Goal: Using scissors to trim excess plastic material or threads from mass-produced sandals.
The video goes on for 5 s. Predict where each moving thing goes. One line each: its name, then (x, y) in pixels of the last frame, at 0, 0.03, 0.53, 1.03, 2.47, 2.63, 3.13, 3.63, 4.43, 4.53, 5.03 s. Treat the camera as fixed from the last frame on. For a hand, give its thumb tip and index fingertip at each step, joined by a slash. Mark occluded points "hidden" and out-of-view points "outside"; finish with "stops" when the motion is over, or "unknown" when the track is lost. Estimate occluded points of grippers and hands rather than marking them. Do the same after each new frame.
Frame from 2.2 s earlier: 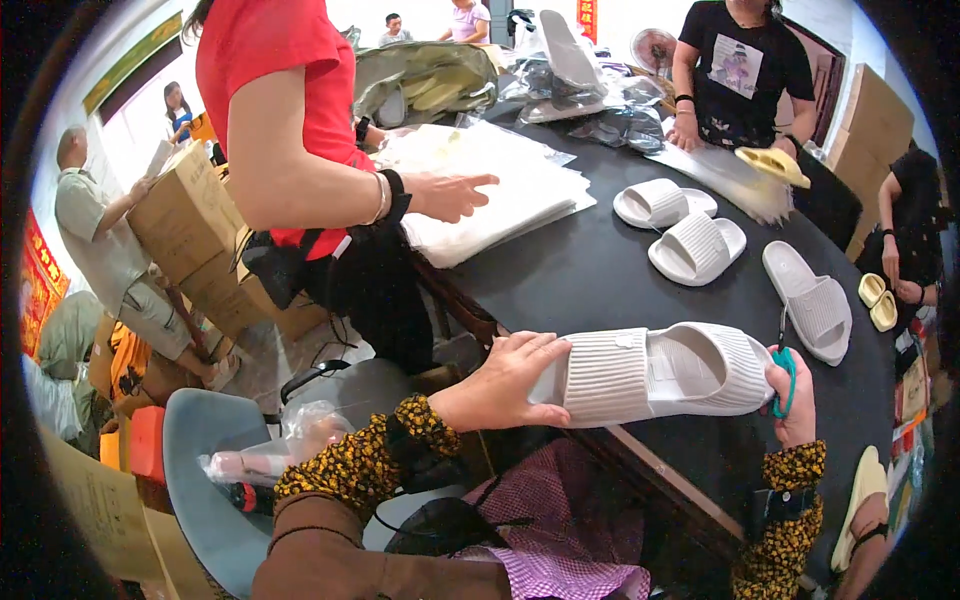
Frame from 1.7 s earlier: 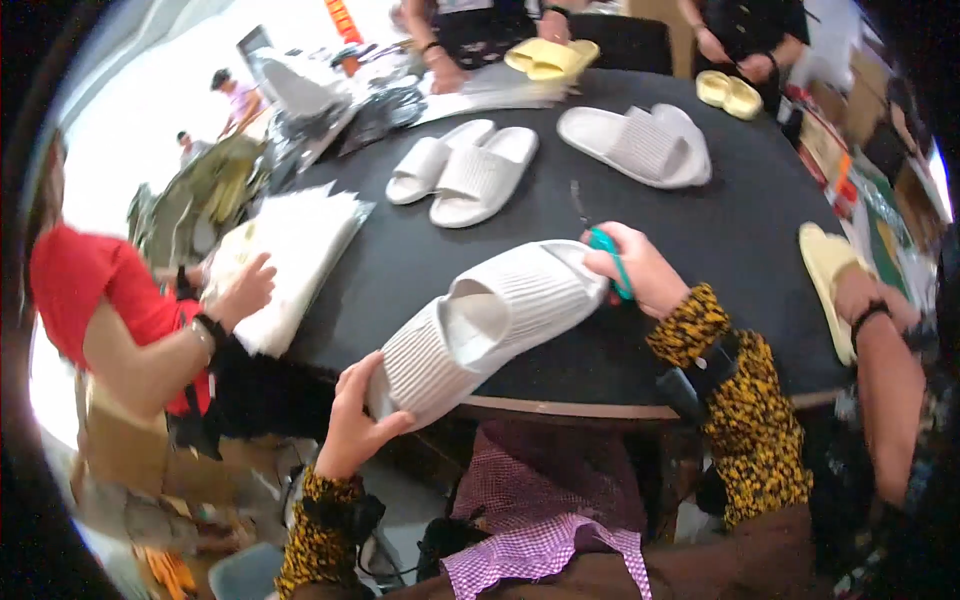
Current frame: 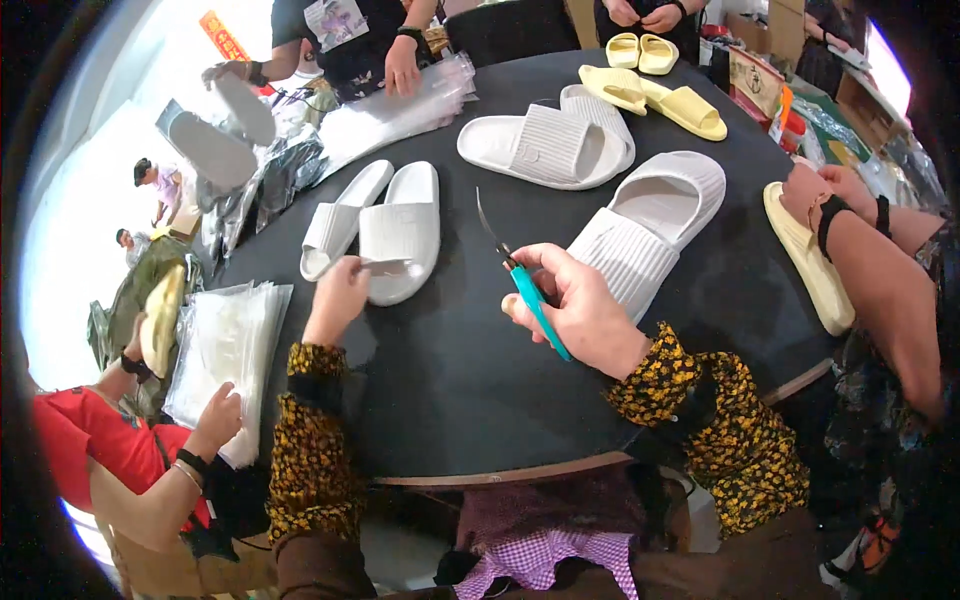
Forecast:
teal-handled scissors: (521, 277) (517, 279) (513, 298) (501, 317) (491, 426) (488, 425) (483, 418) (485, 408) (498, 387) (483, 394) (493, 365)
pair of white ribbed sandals: (372, 228) (372, 231) (438, 317) (433, 320) (436, 332) stops
thin white thread: hidden hidden (478, 404) (433, 392) (405, 407) (403, 409) (400, 407) hidden hidden hidden hidden
left hand: (359, 271)/(354, 262) (371, 276)/(364, 268) (474, 462)/(470, 433) (393, 424)/(395, 425) (369, 425)/(373, 422) (368, 427)/(371, 424) (371, 426)/(372, 422) (369, 426)/(372, 423) (358, 522)/(360, 524) (368, 534)/(367, 530) (349, 420)/(348, 407)
right hand: (503, 305)/(507, 266) (503, 305)/(506, 265) (499, 320)/(502, 278) (487, 340)/(484, 300) (489, 455)/(484, 449) (487, 451)/(482, 445) (482, 442)/(478, 434) (486, 429)/(481, 424) (488, 411)/(484, 396) (478, 420)/(476, 406) (487, 396)/(474, 380)

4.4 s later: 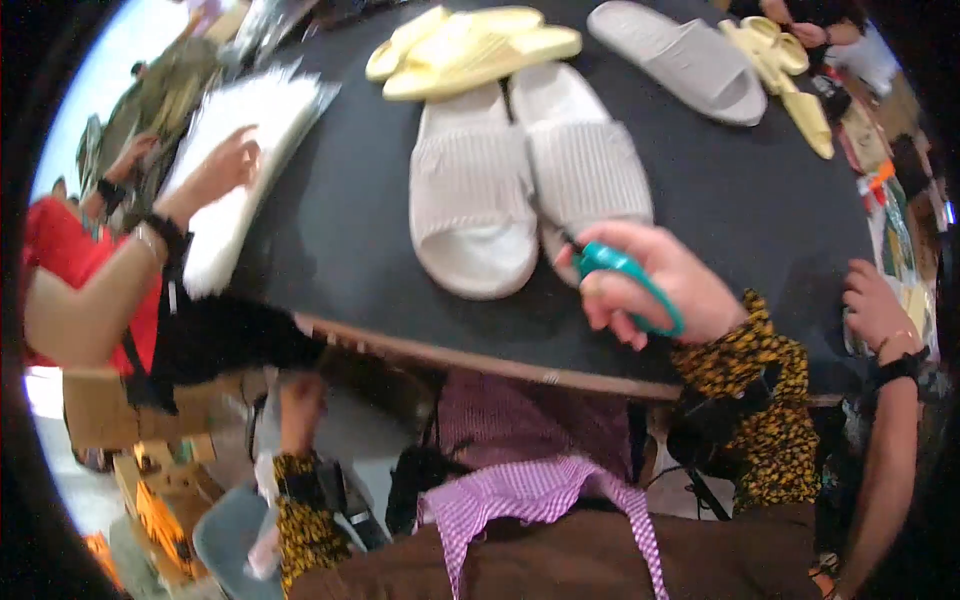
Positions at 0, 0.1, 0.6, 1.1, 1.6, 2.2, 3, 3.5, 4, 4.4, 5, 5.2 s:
teal-handled scissors: (600, 262) (582, 264) (604, 235) (631, 196) (678, 178) (623, 259) (604, 247) (605, 245) (608, 239) (613, 228) (605, 232) (604, 232)
pair of white ribbed sandals: (528, 177) (528, 177) (528, 177) (530, 175) (513, 259) (413, 168) (428, 149) (437, 152) (444, 154) stops
left hand: (318, 381)/(319, 384) (324, 397)/(324, 392) (380, 245)/(385, 228) (528, 147)/(532, 128) (511, 281)/(496, 229) (410, 219)/(367, 154) (414, 202)/(358, 136) (435, 216)/(372, 151) (457, 232)/(393, 161) (461, 227)/(402, 159) (462, 227)/(405, 153) (464, 226)/(413, 151)
right hand: (585, 287)/(570, 269) (572, 294)/(559, 277) (591, 268)/(567, 244) (622, 218)/(601, 196) (675, 192)/(635, 166) (605, 300)/(598, 217) (589, 274)/(592, 222) (590, 277)/(594, 220) (595, 265)/(600, 218) (600, 256)/(606, 203) (597, 259)/(599, 201) (596, 258)/(598, 204)

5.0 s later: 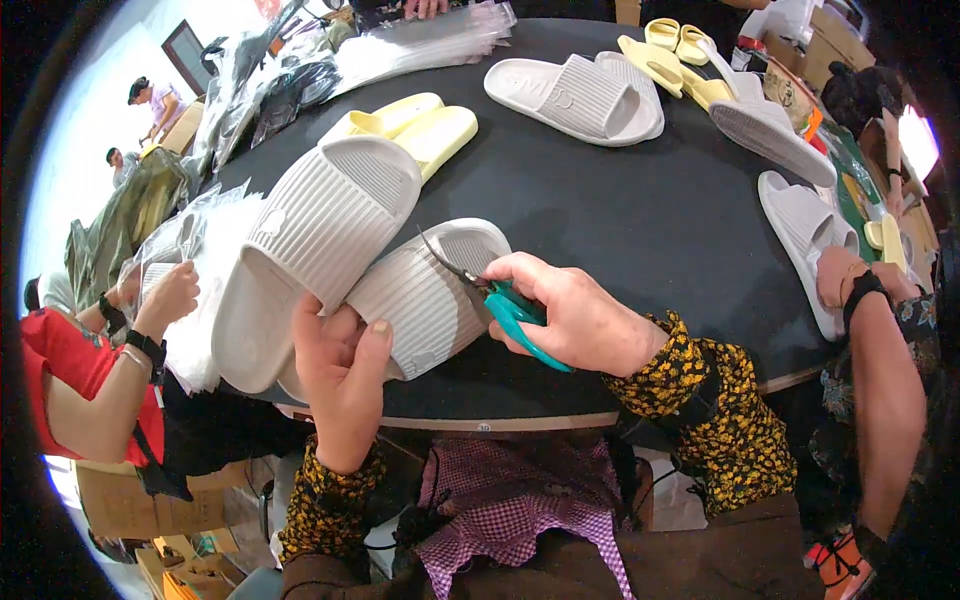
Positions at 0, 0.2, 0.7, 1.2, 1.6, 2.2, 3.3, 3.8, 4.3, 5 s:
teal-handled scissors: (502, 300) (502, 300) (510, 286) (514, 281) (514, 281) (523, 264) (633, 188) (602, 212) (517, 246) (625, 172)
pair of white ribbed sandals: (357, 267) (357, 268) (351, 274) (384, 291) (385, 293) (390, 352) (446, 276) (432, 303) (393, 318) (666, 231)
left hand: (374, 327)/(325, 274) (376, 325)/(330, 271) (352, 328)/(313, 280) (392, 361)/(362, 298) (396, 369)/(364, 301) (374, 418)/(354, 347) (353, 383)/(349, 370) (330, 395)/(283, 353) (331, 405)/(280, 348) (594, 322)/(594, 277)
right hand: (501, 324)/(491, 274) (499, 324)/(490, 277) (506, 317)/(501, 264) (506, 308)/(500, 259) (504, 304)/(504, 258) (504, 303)/(497, 252) (610, 207)/(600, 153) (591, 225)/(583, 204) (500, 269)/(508, 235) (600, 217)/(580, 130)

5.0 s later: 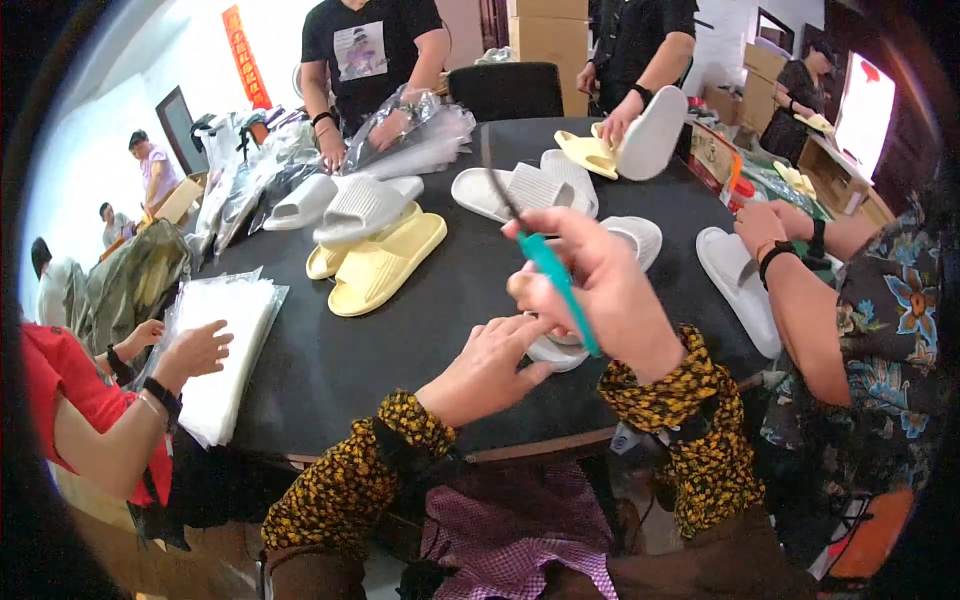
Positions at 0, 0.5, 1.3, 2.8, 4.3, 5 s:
teal-handled scissors: (537, 252) (442, 303) (476, 284) (527, 255) (461, 289) (466, 295)
pair of white ribbed sandals: (600, 292) (686, 227) stops
pair of white ribbed sandals: (345, 207) (345, 207) (384, 234) (557, 245) (551, 260) (551, 260)
pair of yellow ribbed sandals: (378, 261) (378, 261) (378, 261) (378, 261) (372, 305) (402, 325)
left hand: (548, 367)/(544, 334) (358, 271)/(356, 259) (428, 289)/(434, 279) (550, 254)/(553, 252) (371, 311)/(360, 292) (407, 321)/(416, 301)
right hand: (523, 279)/(511, 232) (432, 319)/(425, 303) (459, 300)/(460, 276) (506, 263)/(510, 235) (449, 300)/(455, 272) (453, 306)/(459, 282)

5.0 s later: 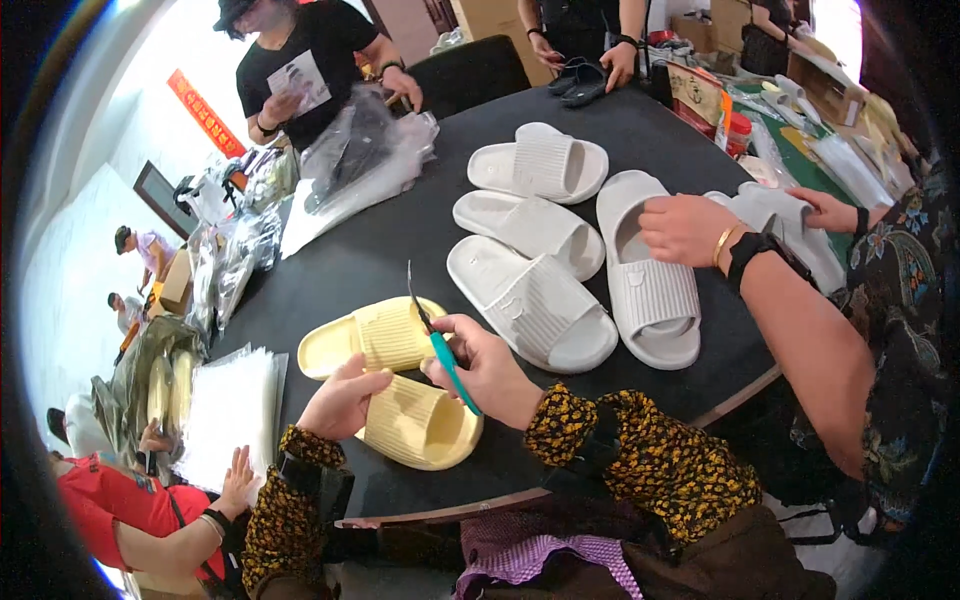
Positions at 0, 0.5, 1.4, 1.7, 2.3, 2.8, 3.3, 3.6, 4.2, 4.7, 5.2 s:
teal-handled scissors: (439, 346) (439, 336) (441, 366) (442, 368) (444, 358) (448, 354) (450, 349) (448, 347) (449, 341) (450, 338) (455, 328)
pair of yellow ribbed sandals: (390, 381) (344, 315) (317, 324) (324, 325) (331, 321) (343, 319) (346, 314) (349, 306) (375, 308) (379, 311) (385, 313)
left hand: (391, 379)/(399, 351) (346, 316)/(336, 290) (332, 333)/(303, 308) (332, 333)/(306, 310) (343, 333)/(313, 303) (359, 337)/(326, 301) (357, 331)/(323, 300) (343, 322)/(339, 301) (352, 319)/(369, 314) (355, 320)/(371, 309) (371, 319)/(387, 315)
right hand: (426, 366)/(431, 331) (427, 360)/(437, 318) (444, 381)/(440, 345) (445, 382)/(442, 346) (444, 375)/(443, 338) (448, 372)/(450, 332) (451, 363)/(451, 332) (449, 365)/(448, 328) (449, 360)/(452, 320) (447, 355)/(452, 317) (450, 354)/(456, 307)

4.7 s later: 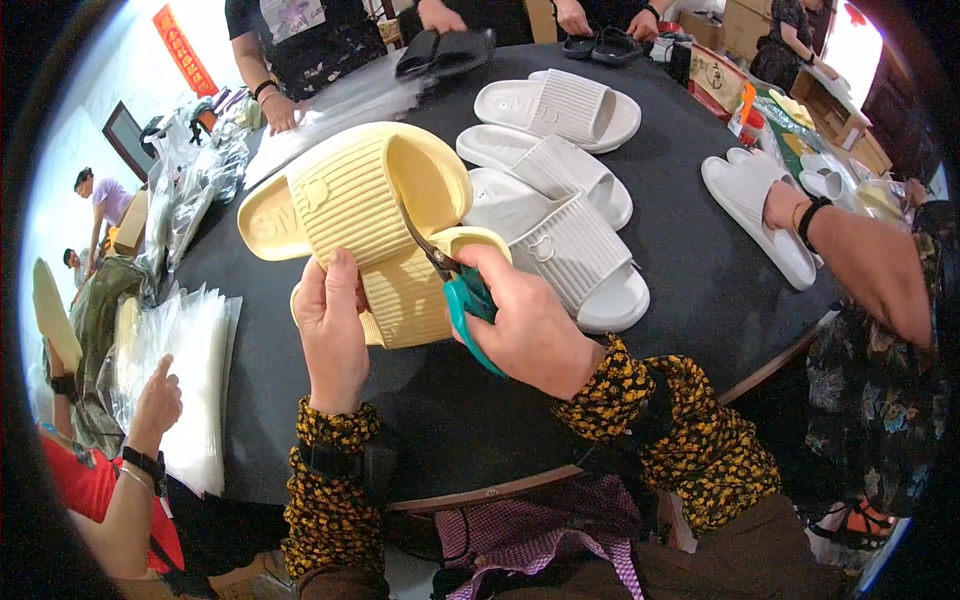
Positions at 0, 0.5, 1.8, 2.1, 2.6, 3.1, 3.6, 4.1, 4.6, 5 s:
teal-handled scissors: (458, 285) (466, 273) (468, 269) (471, 271) (471, 276) (468, 278) (470, 268) (463, 277) (449, 296) (460, 272)
pair of yellow ribbed sandals: (378, 237) (388, 239) (389, 239) (390, 239) (373, 232) (258, 236) (276, 260) (305, 300) (336, 356) (365, 369)
left hand: (334, 254)/(355, 242) (356, 253)/(377, 251) (356, 254)/(379, 249) (359, 254)/(380, 250) (330, 250)/(353, 246) (252, 264)/(236, 246) (269, 262)/(248, 248) (283, 311)/(261, 276) (318, 373)/(302, 325) (334, 407)/(320, 354)
right hand: (453, 306)/(462, 259) (456, 306)/(468, 247) (459, 296)/(466, 238) (459, 297)/(467, 241) (455, 298)/(465, 242) (451, 306)/(462, 249) (455, 292)/(466, 244) (462, 305)/(467, 259) (451, 319)/(454, 271) (444, 299)/(458, 254)

